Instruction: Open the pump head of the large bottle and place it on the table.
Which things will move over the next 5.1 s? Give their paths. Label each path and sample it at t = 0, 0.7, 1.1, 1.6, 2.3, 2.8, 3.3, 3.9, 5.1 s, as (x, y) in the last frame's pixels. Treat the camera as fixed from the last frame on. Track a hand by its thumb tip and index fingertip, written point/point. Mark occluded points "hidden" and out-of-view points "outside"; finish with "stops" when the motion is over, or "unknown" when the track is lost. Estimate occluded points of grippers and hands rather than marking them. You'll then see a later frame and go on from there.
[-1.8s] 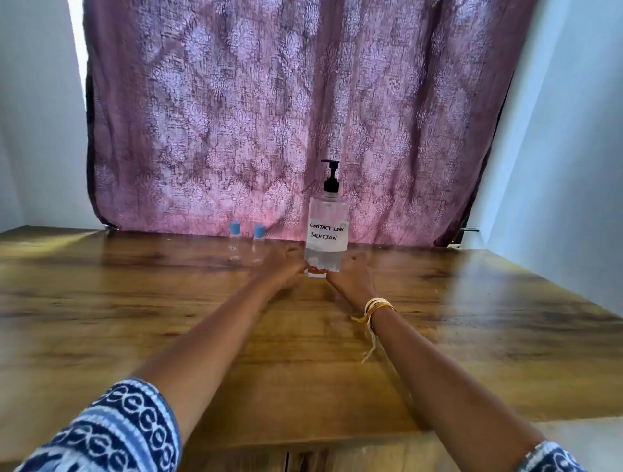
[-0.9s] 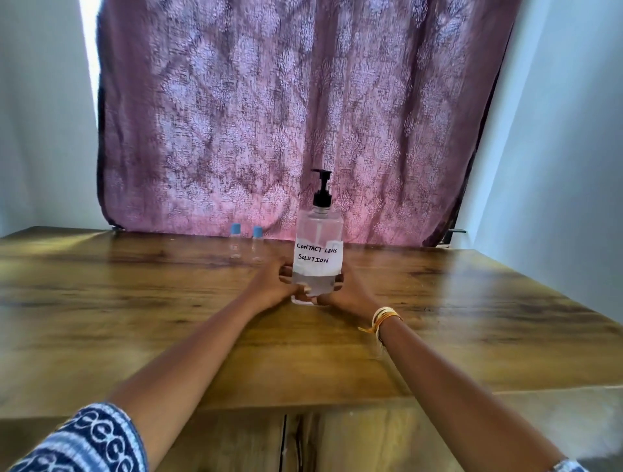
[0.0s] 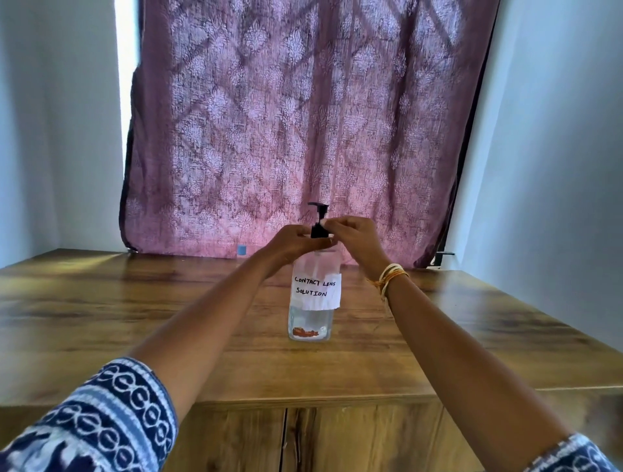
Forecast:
black pump head with tube: (319, 228) (319, 229) (319, 228) (318, 228) (319, 227) (319, 226) (319, 226) (319, 227) (385, 125)
left hand: (335, 242)/(324, 240) (335, 252)/(328, 252) (335, 252)/(328, 250) (333, 250)/(326, 249) (332, 249)/(325, 248) (331, 249)/(326, 249) (332, 249)/(327, 249) (333, 250)/(326, 249) (310, 265)/(306, 245)
right hand: (320, 224)/(320, 230) (316, 234)/(312, 227) (313, 236)/(318, 219) (311, 233)/(315, 213) (315, 230)/(320, 215) (308, 226)/(314, 212) (304, 229)/(317, 218) (311, 230)/(316, 220) (376, 117)/(417, 97)

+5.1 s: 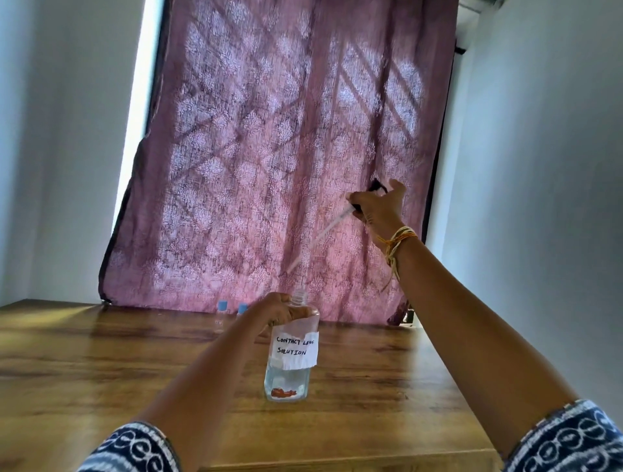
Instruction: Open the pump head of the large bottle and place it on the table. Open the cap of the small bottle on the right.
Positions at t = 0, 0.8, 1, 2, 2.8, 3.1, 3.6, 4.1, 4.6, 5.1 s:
large clear bottle labeled contact lens solution: (292, 350) (292, 346) (292, 346) (364, 342) (375, 347) stops
black pump head with tube: (358, 204) (356, 370) (347, 379) (425, 392) (431, 395) stops
small clear bottle: (240, 321) (240, 321) (240, 321) (240, 321) (240, 321) (240, 321) (240, 321) (240, 325) (250, 330) (273, 373)
small blue cap: (242, 308) (242, 308) (242, 308) (242, 308) (242, 308) (242, 308) (242, 308) (241, 308) (252, 314) (275, 349)
small clear bottle with blue cap: (221, 316) (221, 316) (221, 316) (221, 316) (221, 316) (221, 316) (221, 316) (220, 315) (230, 320) (240, 365)
left hand: (291, 323)/(288, 303) (298, 387)/(281, 345) (290, 397)/(272, 357) (371, 381)/(356, 363) (370, 403)/(345, 362) (349, 412)/(344, 382) (262, 373)/(265, 365) (229, 325)/(212, 314) (234, 331)/(228, 321) (247, 379)/(238, 364)
right hand: (350, 201)/(382, 186) (352, 354)/(365, 370) (341, 377)/(356, 373) (415, 400)/(425, 389) (425, 416)/(461, 399) (411, 432)/(419, 410) (291, 385)/(292, 369) (235, 331)/(247, 322) (246, 339)/(253, 330) (270, 385)/(272, 369)

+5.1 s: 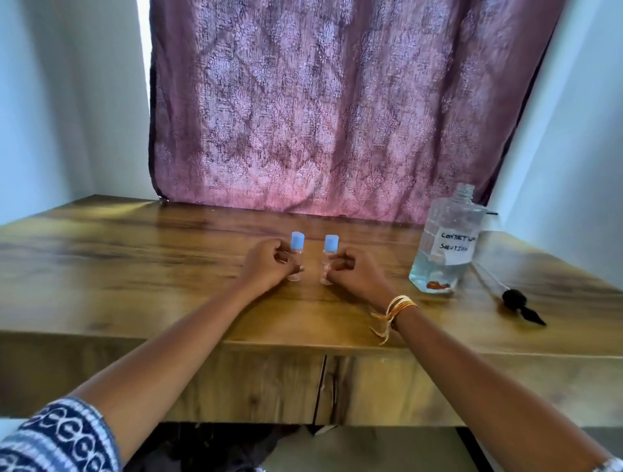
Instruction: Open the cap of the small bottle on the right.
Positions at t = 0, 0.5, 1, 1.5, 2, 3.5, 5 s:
small clear bottle: (329, 267) (333, 275) (341, 275) (345, 282) (343, 285) (342, 285) (342, 279)
small blue cap: (331, 243) (336, 251) (343, 254) (349, 257) (346, 256) (345, 256) (340, 253)
left hand: (303, 270)/(294, 256) (308, 282)/(281, 252) (343, 271)/(332, 256) (345, 275)/(345, 269) (348, 273)/(351, 272) (354, 280)/(349, 272) (350, 296)/(341, 276)
right hand: (327, 277)/(329, 262) (327, 289)/(333, 267) (339, 288)/(342, 267) (333, 266)/(345, 251) (329, 260)/(339, 248) (341, 268)/(346, 233) (339, 261)/(340, 249)

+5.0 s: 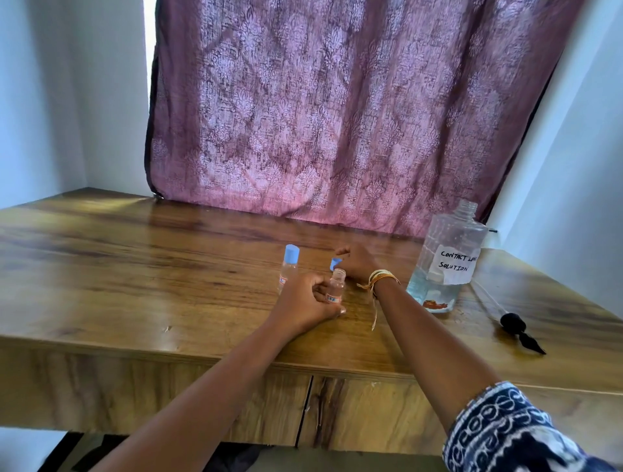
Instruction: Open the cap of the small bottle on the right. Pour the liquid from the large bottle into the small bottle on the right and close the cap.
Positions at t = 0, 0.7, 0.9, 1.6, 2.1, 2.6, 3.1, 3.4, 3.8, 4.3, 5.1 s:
large clear bottle labeled contact lens solution: (447, 260) (447, 260) (447, 260) (443, 266) (424, 253) (420, 262) (420, 260) (420, 259) stops
small clear bottle: (335, 292) (344, 292) (361, 291) (368, 289) (369, 288) (369, 290) (366, 292) stops
left hand: (342, 311)/(335, 289) (356, 313)/(346, 288) (370, 312)/(361, 291) (391, 299)/(368, 275) (384, 286)/(374, 272) (377, 277)/(375, 270) (374, 277)/(377, 270) stops
right hand: (334, 272)/(336, 259) (388, 297)/(385, 287) (445, 263)/(443, 257) (436, 239)/(443, 230) (393, 266)/(411, 233) (387, 269)/(399, 240) (384, 268)/(396, 240) (386, 265)/(395, 240) stops

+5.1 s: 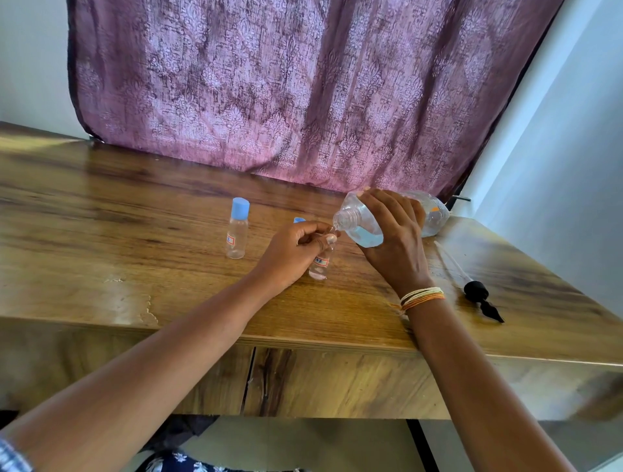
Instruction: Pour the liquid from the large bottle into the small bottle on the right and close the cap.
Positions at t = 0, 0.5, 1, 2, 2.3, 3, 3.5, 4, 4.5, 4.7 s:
small clear bottle: (321, 258) (321, 257) (321, 258) (322, 258) (324, 258) (324, 258) (320, 255) (309, 251) stops
small blue cap: (299, 221) (299, 221) (299, 221) (299, 221) (299, 221) (299, 221) (299, 221) (299, 221) (324, 233) (331, 236)
left hand: (332, 236)/(340, 229) (332, 238)/(340, 231) (333, 239)/(340, 231) (334, 244)/(339, 232) (334, 243)/(339, 234) (337, 249)/(333, 236) (330, 246)/(328, 234) (320, 244)/(313, 231) stops
right hand: (354, 226)/(363, 196) (355, 227)/(363, 196) (354, 226)/(363, 196) (350, 228)/(361, 198) (349, 229)/(365, 194) (380, 184)/(391, 177) (390, 180)/(413, 169) (313, 205)/(307, 204) (318, 237)/(310, 230) (330, 227)/(328, 234)

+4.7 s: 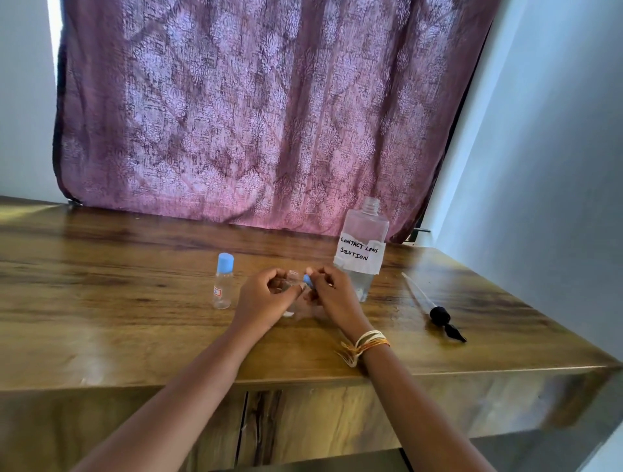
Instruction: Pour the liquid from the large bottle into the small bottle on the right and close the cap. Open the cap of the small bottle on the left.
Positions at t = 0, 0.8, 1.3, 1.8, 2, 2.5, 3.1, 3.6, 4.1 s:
small clear bottle: (289, 295) (294, 299) (293, 299) (294, 300) (294, 300) (293, 299) (293, 297) (278, 281) hidden
small blue cap: (309, 280) (298, 273) (297, 274) (297, 274) (298, 275) (296, 274) (296, 274) (281, 259) hidden
left hand: (301, 285)/(293, 278) (307, 291)/(303, 291) (307, 291)/(298, 295) (306, 291)/(296, 297) (307, 290)/(303, 285) (303, 291)/(299, 283) (291, 319)/(279, 286) (233, 298)/(238, 294) (239, 285)/(224, 282)
right hand: (307, 272)/(305, 278) (297, 275)/(293, 265) (294, 274)/(294, 260) (284, 276)/(295, 253) (300, 280)/(289, 254) (290, 278)/(292, 262) (288, 318)/(290, 293) (267, 298)/(276, 281) (251, 270)/(261, 256)

